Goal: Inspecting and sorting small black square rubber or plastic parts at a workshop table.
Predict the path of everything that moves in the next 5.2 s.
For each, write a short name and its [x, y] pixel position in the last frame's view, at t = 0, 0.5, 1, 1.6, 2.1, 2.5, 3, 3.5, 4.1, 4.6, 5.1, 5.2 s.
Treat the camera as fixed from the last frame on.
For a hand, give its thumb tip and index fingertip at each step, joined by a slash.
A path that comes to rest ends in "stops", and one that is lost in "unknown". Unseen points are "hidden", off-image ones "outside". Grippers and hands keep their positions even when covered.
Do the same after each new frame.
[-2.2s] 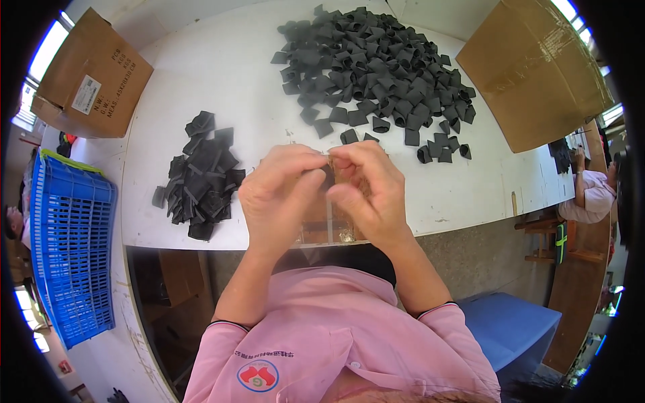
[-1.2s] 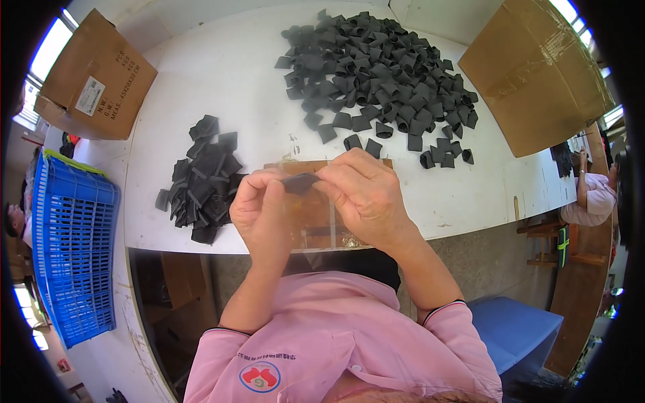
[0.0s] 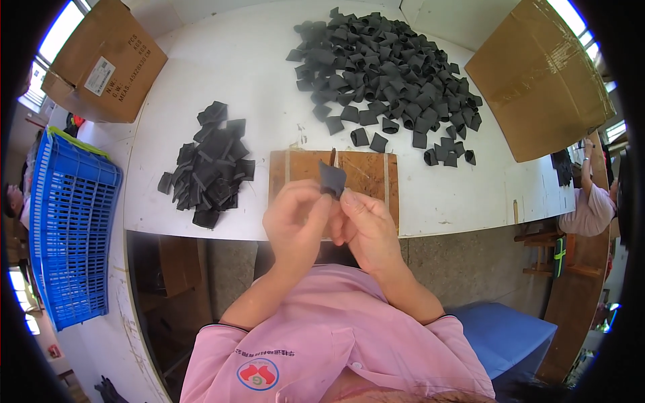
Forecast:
black fabric sleeve piece: [332, 179] [337, 192] [328, 200] [336, 209] [336, 216] [341, 220] hidden hidden hidden hidden hidden hidden
bunch of flat black fabric pieces: hidden hidden hidden hidden hidden hidden hidden hidden [216, 146] [212, 136] [283, 170] [287, 171]
left hand: [323, 198]/[321, 198] [330, 201]/[325, 197] [329, 202]/[325, 207] [330, 215]/[326, 214] [328, 218]/[327, 216] [324, 219]/[323, 219] [211, 219]/[183, 195] [233, 190]/[197, 173] [238, 167]/[224, 135] [225, 149]/[219, 133] [294, 200]/[290, 173] [303, 205]/[294, 177]
right hand: [346, 198]/[337, 208] [347, 194]/[346, 195] [357, 196]/[356, 190] [343, 199]/[342, 194] [348, 193]/[339, 188] [348, 200]/[349, 211] [385, 161]/[377, 166] [370, 176]/[366, 180] [367, 179]/[366, 182] stops

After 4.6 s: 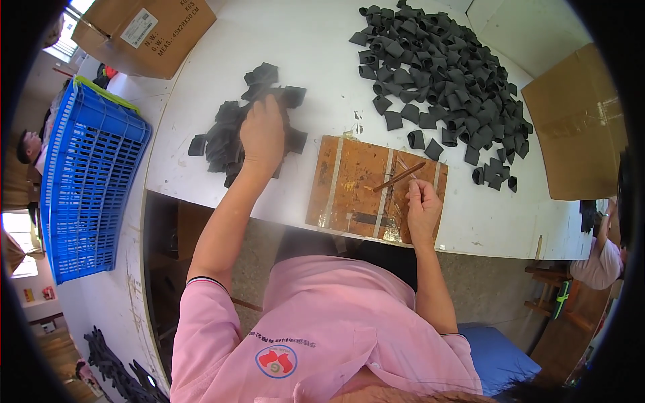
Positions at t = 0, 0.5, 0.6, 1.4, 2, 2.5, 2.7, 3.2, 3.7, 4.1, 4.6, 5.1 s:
bunch of flat black fabric pieces: [266, 107] [343, 161] [347, 163] [346, 172] stops
black fabric sleeve piece: hidden hidden hidden hidden [342, 197] [368, 204] [371, 209] [381, 202] [387, 206] [396, 163] [405, 173] [390, 166]
left hand: [272, 121]/[270, 103] [338, 189]/[340, 161] [347, 196]/[344, 166] [314, 142]/[311, 145] [337, 174]/[334, 176] [348, 200]/[351, 197] [354, 206]/[356, 205] [373, 210]/[372, 210] [370, 199]/[373, 188] [374, 156]/[388, 140] [403, 163]/[408, 153] [359, 156]/[369, 153]
right hand: [413, 184]/[411, 186] [412, 185]/[410, 186] [412, 185]/[411, 186] [395, 214]/[393, 213] [353, 188]/[359, 184] [379, 201]/[371, 211] [379, 208]/[371, 217] [380, 213]/[385, 208] [402, 203]/[393, 205] [412, 145]/[409, 170] [390, 188]/[416, 161] [397, 171]/[411, 164]

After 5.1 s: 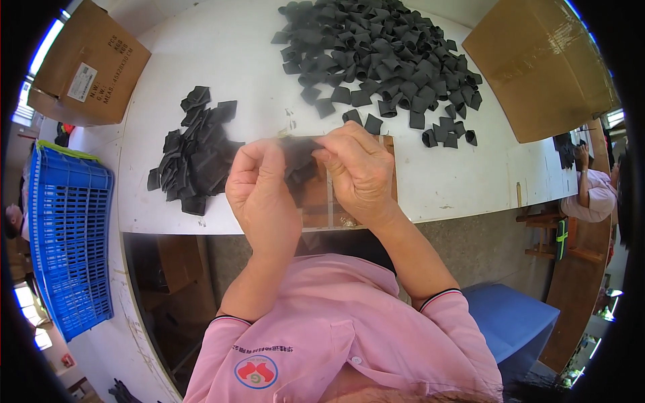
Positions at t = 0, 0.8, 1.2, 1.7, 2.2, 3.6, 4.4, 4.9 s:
black fabric sleeve piece: [299, 151] [332, 152] [323, 173] [324, 197] hidden hidden hidden hidden
black fabric sleeve piece: hidden hidden hidden hidden hidden [316, 192] [311, 155] [292, 148]
left hand: [263, 150]/[274, 145] [294, 179]/[286, 152] [305, 186]/[299, 178] [316, 210]/[315, 205] [294, 158]/[288, 158] [306, 194]/[302, 184] [286, 145]/[294, 137] [260, 140]/[270, 130]
right hand: [313, 155]/[322, 144] [346, 159]/[345, 168] [335, 188]/[332, 192] [344, 198]/[344, 194] [377, 146]/[372, 143] [330, 184]/[328, 184] [319, 132]/[317, 152] [303, 169]/[319, 141]

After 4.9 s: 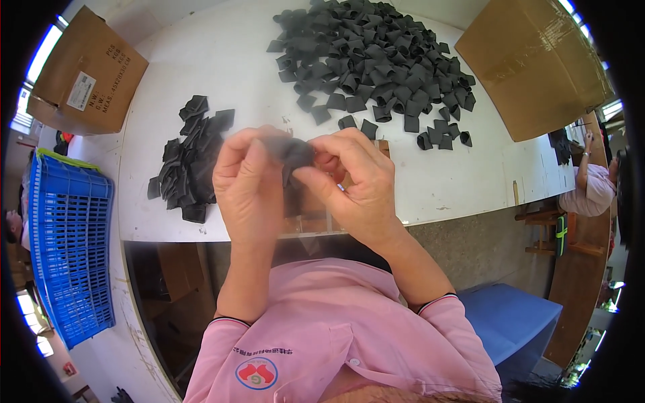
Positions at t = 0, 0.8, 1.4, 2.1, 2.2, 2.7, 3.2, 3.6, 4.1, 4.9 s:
black fabric sleeve piece: hidden hidden [273, 194] [305, 227] [307, 220] [317, 226] [312, 204] [313, 202] [272, 216] [306, 163]
left hand: [258, 149]/[268, 139] [265, 168]/[266, 165] [281, 185]/[274, 175] [289, 222]/[292, 213] [294, 225]/[290, 209] [306, 218]/[304, 221] [308, 214]/[307, 211] [306, 208]/[301, 195] [257, 187]/[269, 151] [287, 144]/[298, 127]
right hand: [302, 176]/[316, 149] [314, 165]/[319, 154] [352, 147]/[343, 152] [310, 203]/[304, 215] [316, 203]/[310, 209] [324, 208]/[321, 213] [311, 213]/[318, 204] [324, 200]/[324, 201] [339, 121]/[344, 151] [321, 141]/[320, 166]

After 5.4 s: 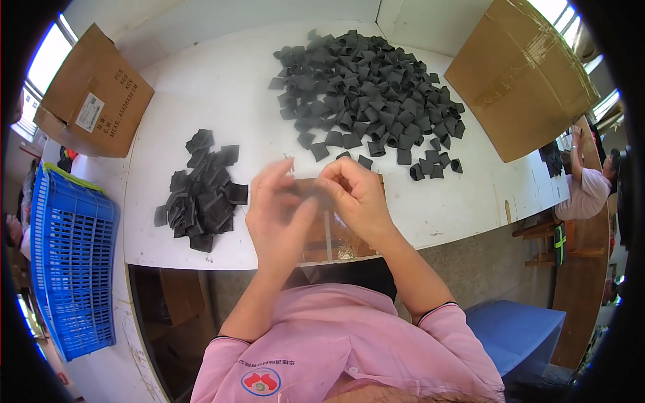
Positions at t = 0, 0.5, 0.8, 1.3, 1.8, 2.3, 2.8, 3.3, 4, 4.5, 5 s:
black fabric sleeve piece: [316, 191] [312, 195] [320, 192] [323, 196] [306, 196] [331, 189] [321, 194] [341, 195] [326, 232] [326, 233] [404, 112]
left hand: [307, 197]/[290, 167] [298, 196]/[300, 185] [308, 196]/[308, 184] [306, 194]/[313, 183] [280, 194]/[287, 188] [304, 194]/[303, 178] [305, 196]/[306, 192] [314, 223]/[307, 200] [314, 236]/[313, 237] [320, 243]/[318, 243] [256, 237]/[248, 225]
right hand: [321, 181]/[325, 187] [316, 206]/[323, 195] [321, 202]/[328, 198] [316, 205]/[323, 198] [316, 200]/[323, 195] [329, 201]/[329, 194] [318, 202]/[325, 201] [343, 212]/[334, 226] [335, 244]/[345, 237] [331, 247]/[336, 242] [411, 138]/[407, 136]

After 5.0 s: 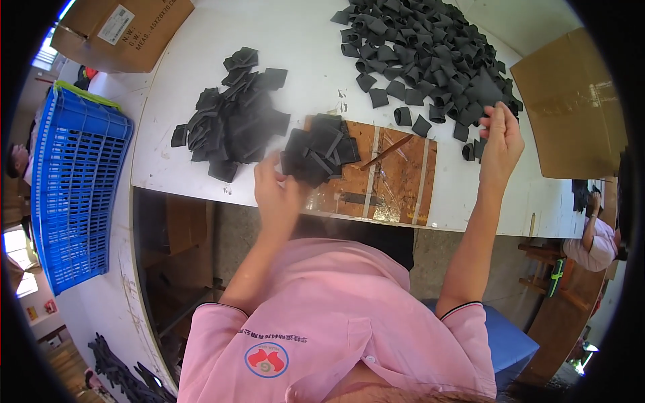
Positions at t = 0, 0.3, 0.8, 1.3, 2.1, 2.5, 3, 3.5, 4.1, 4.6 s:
black fabric sleeve piece: [294, 166] [299, 172] [359, 189] [370, 189] [376, 177] [370, 173] [368, 181] [383, 147] [375, 150] [374, 144]
left hand: [289, 175]/[283, 159] [285, 173]/[283, 168] [336, 196]/[337, 189] [360, 192]/[364, 190] [367, 191]/[366, 189] [352, 176]/[352, 173] [358, 180]/[360, 168] [359, 150]/[375, 131] [365, 139]/[369, 118] [365, 132]/[368, 126]
right hand: [488, 120]/[482, 116] [376, 193]/[369, 195] [368, 180]/[355, 183] [381, 182]/[367, 185] [374, 195]/[385, 181] [375, 191]/[377, 183] [381, 179]/[379, 179] [403, 127]/[396, 153] [386, 134]/[383, 150] [377, 164]/[401, 142]

